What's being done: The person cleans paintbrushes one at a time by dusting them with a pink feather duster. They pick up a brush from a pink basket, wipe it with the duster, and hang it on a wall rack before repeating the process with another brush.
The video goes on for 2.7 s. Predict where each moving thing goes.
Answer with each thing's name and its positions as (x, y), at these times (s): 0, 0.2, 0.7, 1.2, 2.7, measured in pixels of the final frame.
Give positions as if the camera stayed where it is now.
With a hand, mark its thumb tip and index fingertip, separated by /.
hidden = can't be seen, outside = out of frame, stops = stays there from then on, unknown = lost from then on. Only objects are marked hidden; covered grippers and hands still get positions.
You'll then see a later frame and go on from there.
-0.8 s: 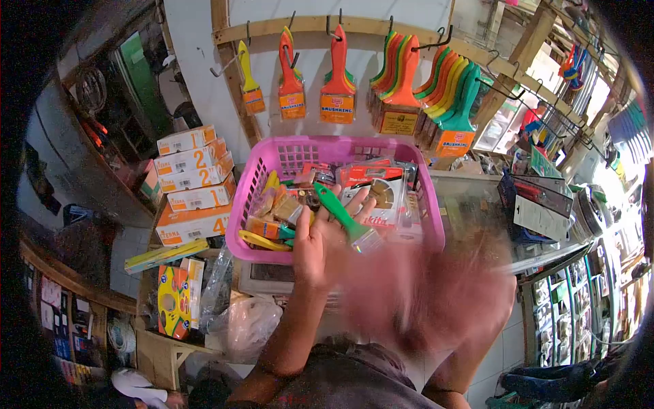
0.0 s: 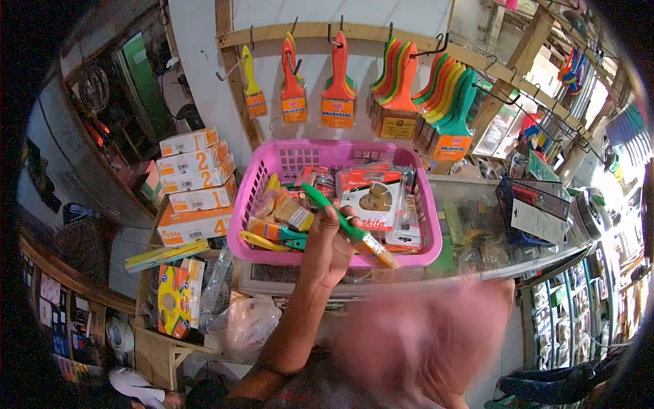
green-handled paintbrush: (349, 227) (349, 227) hidden hidden (341, 214)
pink feather duster: (419, 332) (377, 317) (382, 239) (372, 229) (391, 201)
left hand: (327, 210)/(338, 207) (328, 205)/(342, 203) (326, 214)/(341, 195) (330, 206)/(346, 189) (279, 183)/(326, 163)
right hand: (489, 297)/(475, 286) (481, 300)/(471, 285) (472, 292)/(467, 282) (463, 291)/(456, 280) (468, 279)/(465, 267)

